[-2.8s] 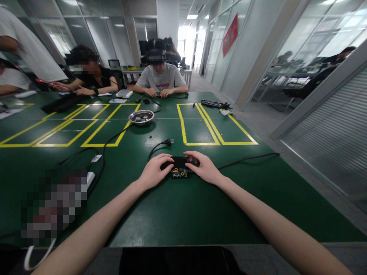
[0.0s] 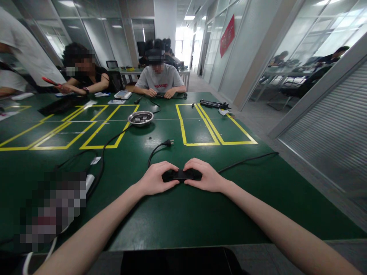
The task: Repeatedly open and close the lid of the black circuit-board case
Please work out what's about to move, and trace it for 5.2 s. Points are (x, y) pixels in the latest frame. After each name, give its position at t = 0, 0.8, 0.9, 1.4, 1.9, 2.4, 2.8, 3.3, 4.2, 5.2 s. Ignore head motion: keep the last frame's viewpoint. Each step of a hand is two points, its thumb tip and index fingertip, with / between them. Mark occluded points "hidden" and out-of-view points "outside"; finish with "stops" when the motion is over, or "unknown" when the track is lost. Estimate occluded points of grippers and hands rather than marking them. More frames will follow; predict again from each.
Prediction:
black plastic case lid: (181, 174) (180, 173) (179, 173) (179, 174) (180, 173) (181, 172) (182, 172) (180, 173) (215, 135) (235, 135)
black plastic case base: (181, 180) (180, 179) (179, 179) (179, 179) (180, 177) (181, 177) (182, 178) (182, 179) (214, 139) (234, 140)
circuit board with black power cord: (181, 176) (180, 176) (179, 176) (179, 176) (180, 175) (181, 175) (182, 175) (181, 176) (215, 137) (239, 137)
left hand: (177, 181)/(178, 173) (175, 180)/(174, 176) (175, 180)/(175, 176) (174, 181)/(175, 174) (177, 179)/(179, 171) (179, 179)/(180, 170) (180, 180)/(180, 170) (180, 174)/(181, 173) (178, 178)/(184, 168) (181, 186)/(187, 179)
right hand: (184, 182)/(184, 174) (182, 182)/(183, 174) (182, 182)/(183, 174) (184, 185)/(183, 175) (181, 181)/(178, 171) (182, 182)/(179, 171) (183, 182)/(180, 171) (186, 175)/(175, 168) (216, 136)/(213, 139) (238, 136)/(242, 134)

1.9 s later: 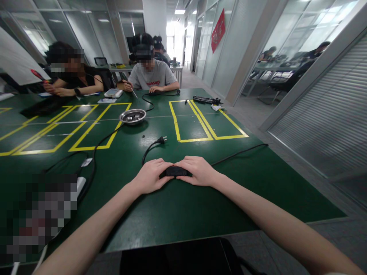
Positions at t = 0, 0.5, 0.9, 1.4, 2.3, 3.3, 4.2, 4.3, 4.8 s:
black plastic case lid: (175, 170) (176, 169) (177, 169) (175, 170) (208, 131) (228, 130) stops
black plastic case base: (175, 174) (176, 174) (177, 175) (178, 176) (207, 135) (227, 134) stops
circuit board with black power cord: (175, 172) (176, 172) (177, 171) (176, 173) (208, 132) (231, 131) (233, 134) (233, 134) (231, 136)
left hand: (173, 176)/(174, 168) (174, 176)/(175, 167) (175, 176)/(174, 167) (174, 171)/(176, 170) (173, 175)/(179, 165) (177, 183)/(182, 175) (177, 183)/(181, 179) stops
right hand: (176, 177)/(173, 168) (177, 178)/(174, 168) (178, 179)/(175, 168) (181, 171)/(170, 165) (209, 132)/(206, 134) (230, 131)/(234, 128) (228, 134)/(231, 134) (226, 135)/(230, 134) (225, 138)/(228, 136)

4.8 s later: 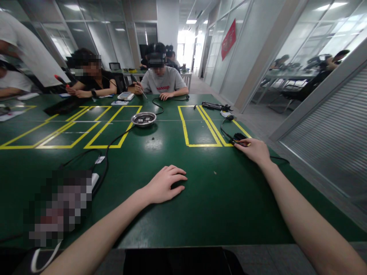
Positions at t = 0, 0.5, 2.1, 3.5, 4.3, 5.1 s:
black plastic case lid: (240, 137) (239, 136) (239, 136) (183, 162) (183, 162) (180, 163)
black plastic case base: (239, 142) (238, 142) (236, 143) (183, 191) stops
circuit board with black power cord: (241, 143) (240, 142) (246, 141) (188, 173) (183, 171) (180, 177)
left hand: (183, 188)/(188, 182) (183, 188)/(188, 182) (184, 188)/(189, 182) (183, 184)/(184, 169) (177, 173)/(180, 168) (176, 187)/(175, 172)
right hand: (234, 144)/(237, 143) (234, 144)/(239, 143) (238, 142)/(242, 141) (186, 178)/(190, 172) (184, 176)/(184, 168) (185, 185)/(182, 166)

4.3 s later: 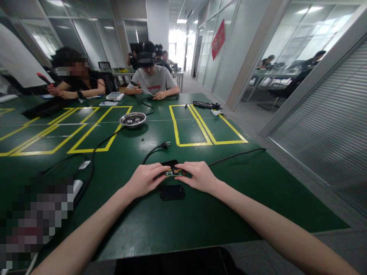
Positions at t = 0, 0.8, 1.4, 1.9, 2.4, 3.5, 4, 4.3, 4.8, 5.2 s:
black plastic case base: (172, 193) (172, 194) (171, 190) (171, 182) stops
circuit board with black power cord: (174, 173) (171, 178) (169, 174) (168, 170) (171, 170) (171, 179) (171, 180) (171, 179) (170, 177) (170, 176)
left hand: (167, 175)/(170, 170) (167, 189)/(165, 173) (168, 182)/(165, 163) (159, 167)/(155, 171) (155, 161)/(147, 174) (159, 169)/(150, 181) (161, 170)/(153, 182) (162, 169)/(153, 180) (160, 168)/(152, 179) (159, 165)/(160, 159)
right hand: (174, 178)/(175, 169) (176, 187)/(173, 167) (174, 183)/(172, 165) (176, 169)/(177, 163) (185, 161)/(190, 170) (183, 169)/(189, 177) (182, 169)/(183, 174) (182, 169)/(180, 170) (180, 167)/(178, 165) (177, 165)/(175, 161)

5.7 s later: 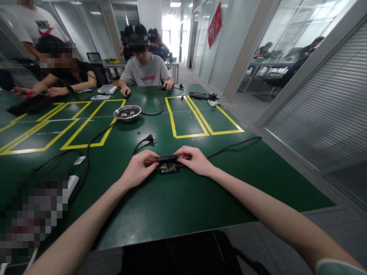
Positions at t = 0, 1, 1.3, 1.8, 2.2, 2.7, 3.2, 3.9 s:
black plastic case lid: (167, 159) (170, 164) (169, 163) (172, 165) (169, 164) (171, 165) (169, 163) (172, 158)
black plastic case base: (169, 171) (169, 170) (169, 168) (171, 169) (171, 171) (171, 169) (170, 168) (172, 163)
circuit board with black power cord: (168, 168) (170, 167) (169, 166) (172, 167) (170, 167) (171, 167) (169, 165) (172, 160)
left hand: (159, 162)/(161, 159) (168, 172)/(169, 161) (170, 170)/(169, 163) (171, 171)/(171, 162) (172, 170)/(172, 170) (172, 173)/(167, 166) (170, 170)/(168, 163) (167, 164)/(167, 156)
right hand: (177, 160)/(173, 157) (173, 171)/(168, 161) (173, 170)/(168, 162) (172, 172)/(169, 163) (176, 173)/(167, 168) (171, 171)/(172, 164) (172, 171)/(172, 162) (176, 164)/(166, 153)

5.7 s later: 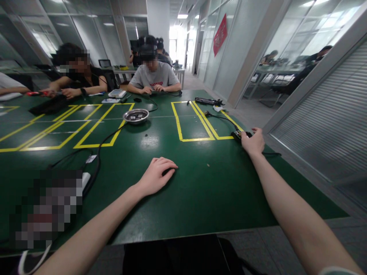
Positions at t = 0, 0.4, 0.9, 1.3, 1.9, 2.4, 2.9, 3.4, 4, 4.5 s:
black plastic case lid: (237, 134) (236, 134) (231, 135) (191, 150) (180, 161) (174, 160) (179, 161) (175, 161) stops
black plastic case base: (237, 137) (238, 139) (233, 139) (193, 160) (181, 187) (181, 187) (181, 187) (181, 187) (180, 186) (177, 180)
circuit board with black power cord: (240, 134) (249, 132) (240, 136) (197, 153) (185, 171) (182, 172) (179, 172) (179, 172) (177, 168) (176, 169)
left hand: (174, 170)/(178, 170) (174, 171)/(178, 171) (176, 173)/(179, 172) (175, 172)/(179, 165) (179, 178)/(181, 169) (174, 172)/(175, 168) (175, 175)/(180, 163) (170, 172)/(169, 174) (169, 169)/(166, 171) (165, 170)/(165, 171)
right hand: (241, 132)/(250, 129) (243, 133)/(251, 127) (232, 138)/(235, 137) (197, 160)/(194, 157) (192, 171)/(188, 168) (190, 173)/(187, 173) (185, 171)/(184, 173) (186, 169)/(185, 170) (181, 184)/(184, 169) (182, 170)/(188, 168)

